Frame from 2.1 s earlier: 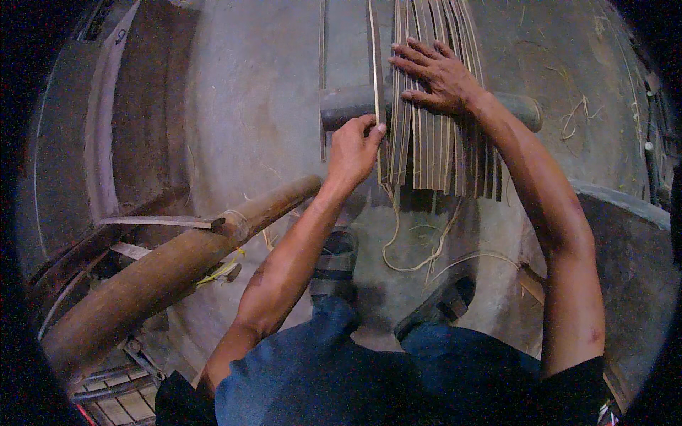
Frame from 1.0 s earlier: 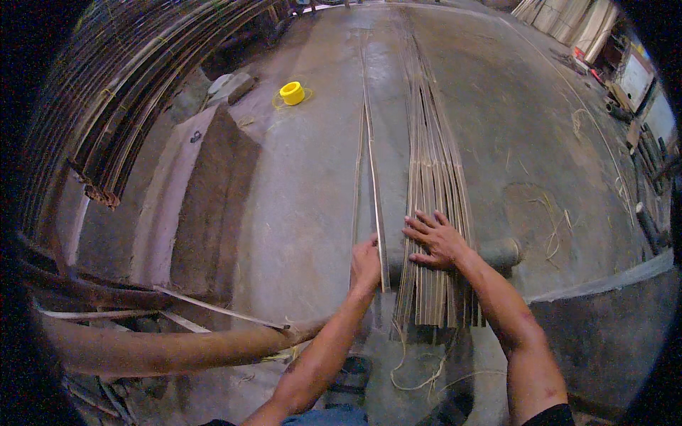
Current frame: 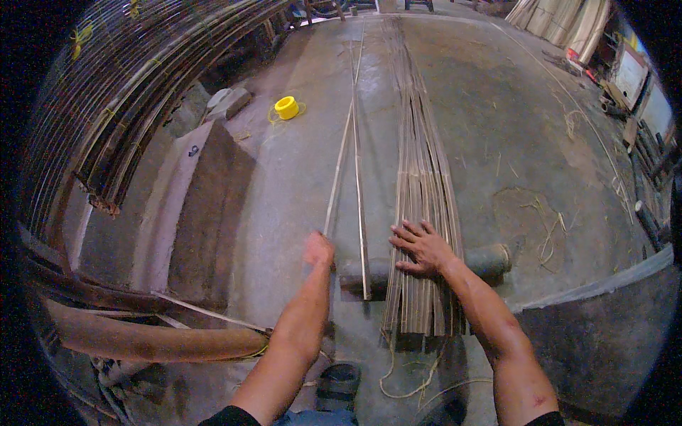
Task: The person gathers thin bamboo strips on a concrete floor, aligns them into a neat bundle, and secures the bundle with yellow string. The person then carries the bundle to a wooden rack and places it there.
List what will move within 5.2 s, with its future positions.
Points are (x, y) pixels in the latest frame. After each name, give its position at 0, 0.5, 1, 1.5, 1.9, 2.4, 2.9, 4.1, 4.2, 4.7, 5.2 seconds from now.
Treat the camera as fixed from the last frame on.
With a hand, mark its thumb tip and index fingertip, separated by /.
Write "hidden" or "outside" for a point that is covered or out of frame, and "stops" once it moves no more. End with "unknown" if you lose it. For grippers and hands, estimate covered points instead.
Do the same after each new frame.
thin bamboo strip: (358, 170) (346, 164) (358, 194) stops
thin bamboo strip: (339, 170) (318, 199) stops
thin bamboo strip: hidden hidden hidden (391, 228) (392, 223) (373, 177) (332, 156) (302, 187) stops
thin bamboo strip: hidden hidden hidden hidden hidden hidden hidden hidden hidden (377, 147) (381, 163)
left hand: (326, 239)/(320, 238) (357, 214)/(354, 216) (394, 248)/(388, 240) (393, 250)/(389, 246) (393, 254)/(391, 248) (372, 232)/(370, 234) (328, 161)/(325, 165) (363, 196)/(360, 192) (375, 198)/(367, 196) (374, 194)/(374, 197) (383, 227)/(383, 224)

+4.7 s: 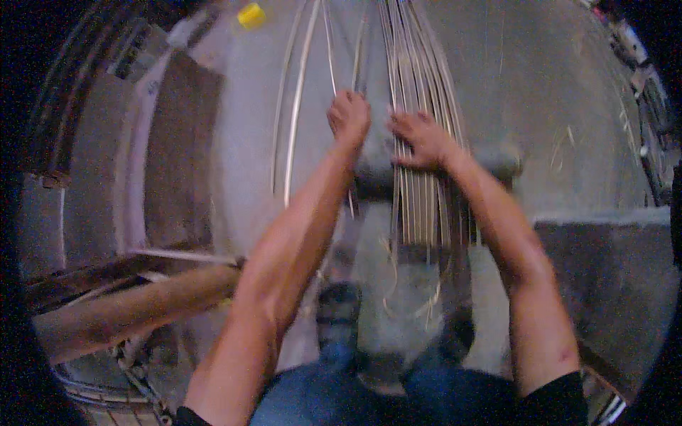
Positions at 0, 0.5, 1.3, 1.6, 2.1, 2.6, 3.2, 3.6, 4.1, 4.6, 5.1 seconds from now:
thin bamboo strip: (357, 64) (362, 77) (334, 101) (334, 101) (334, 101) (334, 101) (334, 101) (334, 101) hidden hidden hidden
thin bamboo strip: hidden hidden hidden (383, 106) (364, 89) (310, 40) (297, 52) (266, 70) (266, 80) stops
thin bamboo strip: hidden hidden hidden hidden hidden hidden hidden hidden hidden (336, 57) (325, 69)
left hand: (356, 95)/(356, 100) (367, 123)/(367, 123) (376, 123)/(367, 122) (383, 150)/(384, 146) (365, 122)/(359, 125) (311, 73)/(309, 78) (294, 77)/(292, 81) (264, 102)/(260, 105) (351, 109)/(346, 111) (342, 95)/(337, 106) (335, 104)/(337, 109)
right hand: (397, 160)/(390, 122) (386, 176)/(378, 137) (385, 159)/(379, 117) (386, 162)/(378, 117) (386, 164)/(381, 120) (383, 175)/(379, 136) (383, 178)/(379, 140) (384, 177)/(381, 139) (380, 168)/(375, 120) (384, 166)/(381, 124) (383, 181)/(381, 139)

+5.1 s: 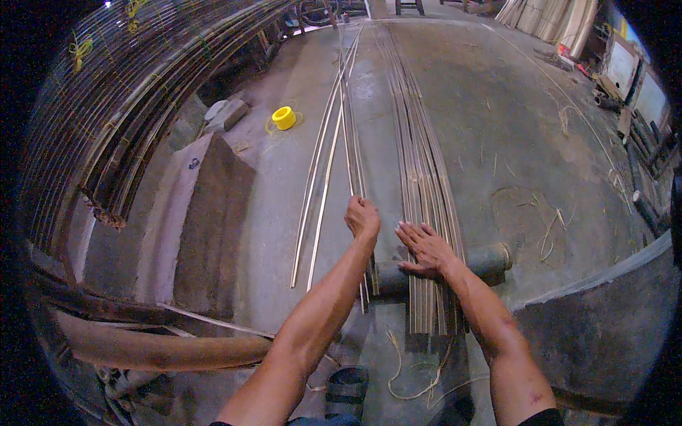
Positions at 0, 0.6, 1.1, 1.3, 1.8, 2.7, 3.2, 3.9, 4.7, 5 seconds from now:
thin bamboo strip: (358, 170) (352, 192) hidden hidden hidden hidden hidden hidden hidden hidden
thin bamboo strip: hidden (403, 198) (357, 166) (337, 160) (297, 166) (281, 202) (281, 202) (281, 202) (281, 202) hidden
thin bamboo strip: hidden hidden hidden hidden hidden (405, 210) (355, 178) (340, 188) (338, 221) hidden
thin bamboo strip: hidden hidden hidden hidden hidden hidden hidden hidden (403, 212) (341, 178)
left hand: (364, 199)/(365, 202) (401, 234)/(396, 235) (356, 184)/(354, 189) (346, 179)/(343, 181) (295, 181)/(290, 184) (410, 247)/(406, 246) (357, 210)/(356, 212) (349, 218)/(343, 218) (405, 262)/(403, 260) (343, 191)/(340, 197)
right hand: (400, 265)/(399, 229) (401, 259)/(399, 217) (393, 268)/(393, 226) (396, 271)/(396, 231) (395, 274)/(396, 235) (400, 265)/(395, 222) (399, 290)/(399, 246) (391, 279)/(392, 237) (393, 278)/(389, 230) (397, 277)/(397, 234)

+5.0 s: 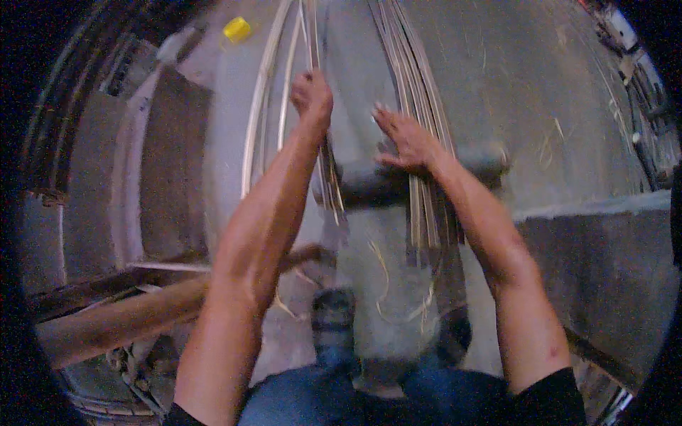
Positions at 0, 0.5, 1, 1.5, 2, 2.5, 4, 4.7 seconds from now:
thin bamboo strip: (314, 59) (252, 81) (264, 125) hidden hidden hidden hidden hidden
thin bamboo strip: hidden hidden hidden (394, 108) (389, 111) (352, 49) (340, 108) hidden
thin bamboo strip: hidden hidden hidden hidden hidden hidden (407, 99) (333, 40)
left hand: (317, 76)/(315, 85) (249, 100)/(245, 106) (366, 113)/(360, 106) (398, 148)/(400, 148) (392, 151)/(391, 151) (359, 83)/(360, 87) (414, 152)/(416, 146) (334, 73)/(331, 78)
right hand: (380, 158)/(377, 114) (374, 163)/(372, 118) (378, 137)/(377, 104) (376, 137)/(377, 103) (376, 137)/(378, 101) (387, 144)/(392, 107) (387, 127)/(391, 98) (386, 141)/(390, 107)

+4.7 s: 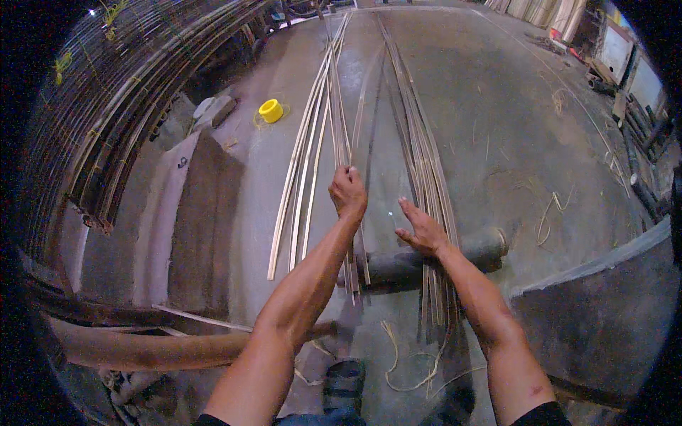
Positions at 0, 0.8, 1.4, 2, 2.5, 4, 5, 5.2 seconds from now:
thin bamboo strip: (356, 144) (350, 140) (295, 165) (299, 180) hidden hidden hidden hidden
thin bamboo strip: hidden hidden hidden (423, 217) (421, 203) (345, 188) stops
thin bamboo strip: hidden hidden hidden hidden hidden (413, 184) (290, 167) (297, 176)
left hand: (357, 169)/(354, 173) (352, 155)/(351, 157) (287, 182)/(281, 186) (416, 223)/(411, 225) (425, 235)/(421, 235) (413, 223)/(409, 221) (283, 180)/(278, 181) (298, 194)/(288, 192)
right hand: (398, 231)/(403, 200) (399, 230)/(402, 200) (398, 232)/(404, 201) (417, 183)/(409, 185) (419, 227)/(415, 201) (419, 237)/(415, 204) (416, 245)/(416, 212) (418, 249)/(417, 218)

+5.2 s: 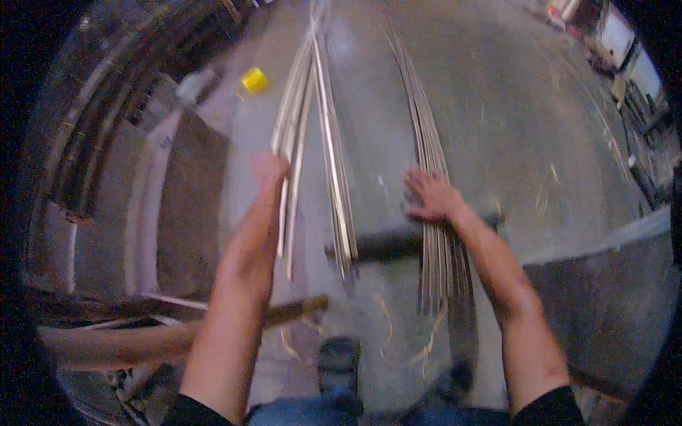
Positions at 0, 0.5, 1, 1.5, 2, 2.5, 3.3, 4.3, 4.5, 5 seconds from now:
thin bamboo strip: hidden (416, 135) (359, 98) (344, 106) (330, 150) hidden hidden hidden hidden hidden
thin bamboo strip: hidden hidden hidden hidden hidden (410, 135) (413, 147) (254, 148) (266, 157) hidden
left hand: (280, 153)/(269, 151) (418, 183)/(412, 182) (364, 136)/(357, 137) (352, 139)/(347, 136) (350, 161)/(333, 147) (415, 196)/(414, 194) (423, 208)/(419, 201) (253, 168)/(248, 170) (260, 182)/(248, 170) (432, 225)/(428, 217)
right hand: (408, 205)/(406, 173) (409, 191)/(398, 147) (405, 192)/(403, 150) (406, 207)/(405, 165) (410, 214)/(408, 175) (411, 196)/(396, 152) (415, 211)/(405, 167) (412, 233)/(417, 190) (414, 236)/(419, 195) (410, 205)/(413, 165)

